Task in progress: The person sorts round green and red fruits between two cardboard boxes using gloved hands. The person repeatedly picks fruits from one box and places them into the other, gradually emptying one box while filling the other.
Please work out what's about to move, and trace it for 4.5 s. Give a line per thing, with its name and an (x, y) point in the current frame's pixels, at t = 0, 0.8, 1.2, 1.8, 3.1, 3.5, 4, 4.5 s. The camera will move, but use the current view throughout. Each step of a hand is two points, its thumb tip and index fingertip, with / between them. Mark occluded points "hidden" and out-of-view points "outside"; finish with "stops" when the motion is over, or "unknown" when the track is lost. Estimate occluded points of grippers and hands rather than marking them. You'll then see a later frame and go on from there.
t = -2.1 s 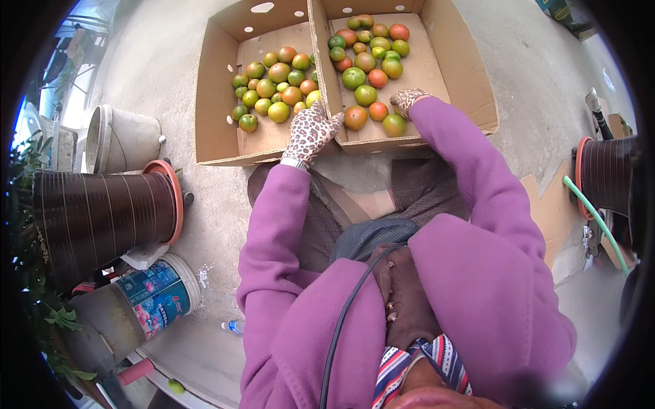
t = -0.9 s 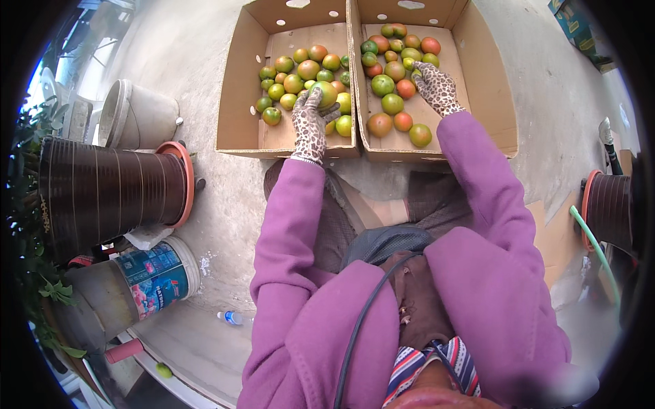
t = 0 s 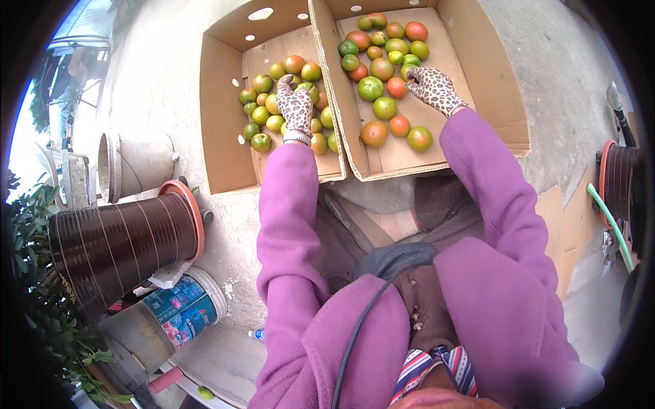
yellow-green tomato: (307, 92) (318, 79) stops
light green tomato: (385, 107) (384, 109) (368, 49) (291, 84) (291, 97) stops
red-orange tomato: (399, 125) (399, 125) (399, 125) (399, 125) (375, 54) (261, 67) (270, 91) (278, 113)
left hand: (300, 86)/(291, 75) (360, 44)/(352, 32) (381, 45)/(350, 23) (286, 68)/(282, 75) (390, 65)/(368, 37) (267, 62)/(254, 64) (275, 107)/(267, 109) (346, 46)/(328, 25)
right hand: (409, 84)/(410, 73) (390, 122)/(392, 104) (377, 72)/(384, 39) (391, 75)/(385, 58) (372, 68)/(372, 36) (380, 60)/(374, 40) unknown

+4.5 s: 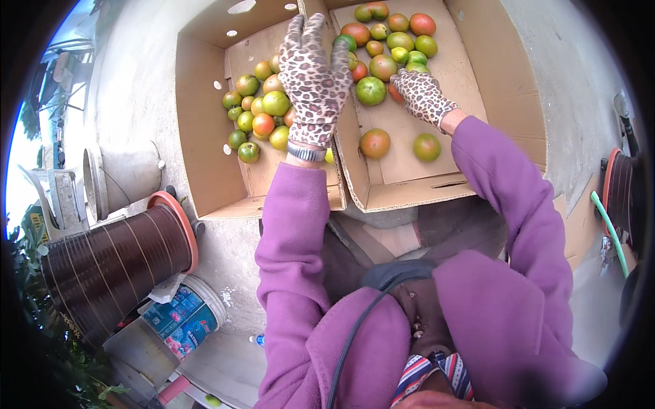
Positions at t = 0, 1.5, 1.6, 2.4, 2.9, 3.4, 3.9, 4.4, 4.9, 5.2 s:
red tomato: (396, 93) (253, 86) stops
green tomato: (417, 70) (417, 70) (417, 70) (418, 72) (400, 49) (209, 60) (234, 104) stops
small yellow-green tomato: (400, 54) (400, 54) (400, 54) (400, 54) (411, 74) (418, 90) (424, 102) (416, 81) (401, 47) (309, 27)
small green tomato: (417, 58) (417, 58) (417, 58) (417, 58) (417, 58) (417, 58) hidden hidden hidden (296, 43)
left hand: (341, 47)/(319, 21) (262, 82)/(245, 90) (256, 87)/(241, 94) (389, 62)/(377, 29) (393, 70)/(383, 24) (241, 56)/(220, 65) (241, 104)/(221, 114) (433, 56)/(409, 15) (406, 49)/(392, 36) (333, 29)/(314, 17)
right hand: (401, 92)/(397, 84) (395, 59)/(388, 40) (404, 46)/(401, 28) (419, 83)/(418, 59) (407, 63)/(394, 28) (426, 51)/(431, 34) (440, 116)/(439, 103) (408, 115)/(399, 98) (397, 61)/(396, 35) (399, 46)/(396, 13)

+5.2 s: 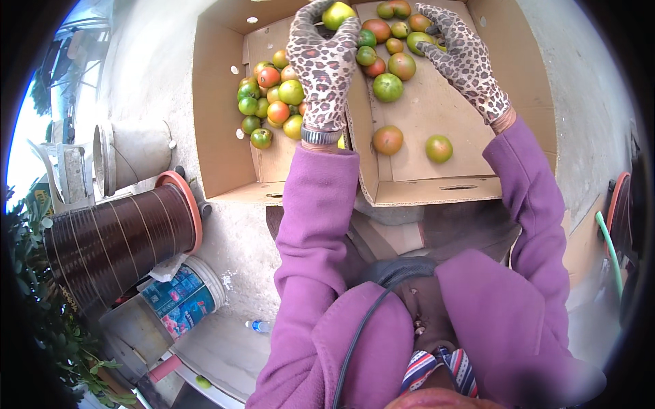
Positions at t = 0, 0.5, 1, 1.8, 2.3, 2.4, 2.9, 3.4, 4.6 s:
small green tomato: (323, 30) hidden hidden hidden (327, 101) stops
large orange-green tomato: (387, 140) (387, 140) (388, 141) (354, 50) (330, 125) (326, 130) (327, 123) stops
olive-green tomato with blush: (439, 148) (439, 148) (439, 148) (439, 148) (439, 148) (439, 148) (440, 149) (419, 58) (290, 146)
left hand: (362, 20)/(344, 6) (311, 92)/(305, 82) (330, 47)/(324, 40) (375, 61)/(352, 28) (336, 131)/(326, 102) (337, 134)/(328, 106) (324, 80)/(310, 67) (364, 58)/(337, 35) (286, 130)/(279, 123)
right hand: (425, 44)/(425, 12) (428, 85)/(421, 65) (402, 154)/(380, 128) (391, 72)/(385, 30) (452, 65)/(450, 43) (446, 69)/(443, 47) (448, 154)/(443, 130) (420, 81)/(427, 41) (409, 82)/(402, 62)

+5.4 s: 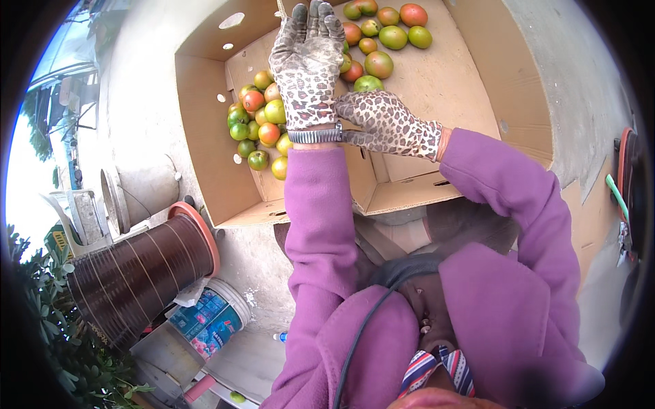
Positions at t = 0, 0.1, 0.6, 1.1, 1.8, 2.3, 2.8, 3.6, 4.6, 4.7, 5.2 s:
large bright green tomato: (368, 86) (368, 86) (368, 86) (368, 86) (361, 92) (344, 65) (241, 88) (276, 83) (278, 89) stops
olive-green tomato: (420, 37) (420, 37) (420, 37) (420, 37) (420, 37) (420, 37) (420, 37) hidden (414, 39) (414, 37) (385, 43)
left hand: (278, 30)/(292, 12) (283, 28)/(301, 11) (282, 32)/(299, 19) (280, 26)/(301, 13) (292, 77)/(284, 70) (338, 80)/(307, 62) (254, 84)/(239, 77) (289, 79)/(263, 80) (382, 48)/(364, 41) (387, 51)/(366, 41) (403, 46)/(378, 29)
right hand: (340, 135)/(328, 114) (340, 141)/(329, 120) (341, 144)/(344, 129) (344, 131)/(350, 125) (374, 92)/(359, 83) (356, 84)/(349, 48) (368, 46)/(354, 12) (399, 61)/(394, 39) (428, 44)/(417, 25) (424, 40)/(415, 26) (391, 60)/(385, 21)

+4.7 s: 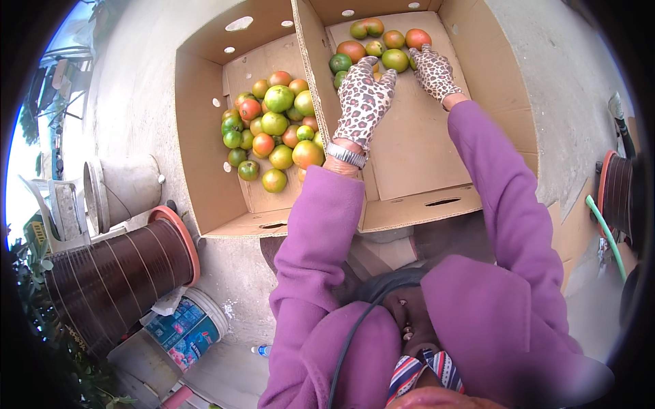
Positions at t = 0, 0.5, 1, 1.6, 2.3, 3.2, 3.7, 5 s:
olive-green tomato: (414, 61) (394, 66) (302, 72) (266, 122) (245, 159) stops
oval green tomato: (395, 60) (395, 60) (395, 60) (395, 60) (396, 62) (394, 54) (241, 164) (246, 200)
left hand: (393, 73)/(372, 62) (411, 71)/(388, 51) (310, 73)/(288, 63) (231, 147)/(220, 148) (386, 64)/(368, 50) (407, 63)/(381, 39) (247, 158)/(234, 155) (401, 67)/(385, 52)
right hand: (424, 65)/(416, 50) (396, 82)/(396, 44) (400, 79)/(394, 51) (401, 83)/(393, 65) (416, 74)/(399, 54) (400, 76)/(400, 34) (412, 78)/(407, 57) (418, 98)/(410, 73)

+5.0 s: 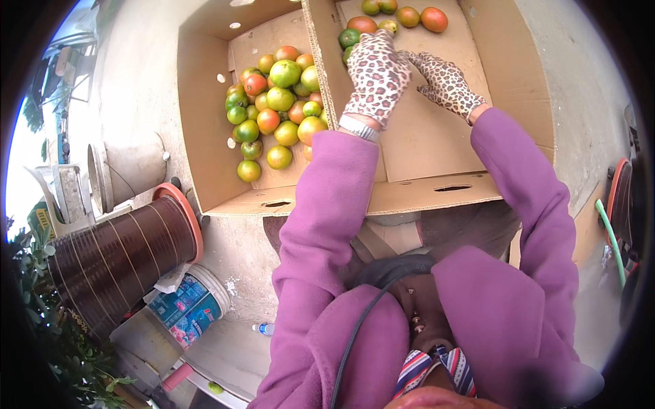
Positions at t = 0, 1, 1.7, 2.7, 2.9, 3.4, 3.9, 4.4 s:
green and orange tomato: hidden (414, 39) (260, 176) (267, 184) stops
large red tomato: (434, 19) (434, 19) (434, 19) (434, 19) (434, 19) (432, 29) (434, 44) (356, 30)
left hand: (403, 48)/(389, 33) (438, 63)/(405, 24) (265, 187)/(258, 160) (304, 86)/(292, 69) (430, 28)/(417, 12) (438, 81)/(429, 67) (457, 59)/(421, 30) (383, 35)/(352, 19)
right hand: (421, 80)/(414, 55) (422, 73)/(431, 17) (437, 80)/(431, 54) (442, 96)/(436, 75) (441, 96)/(436, 70) (442, 40)/(432, 13) (439, 62)/(452, 24) (434, 59)/(436, 27)

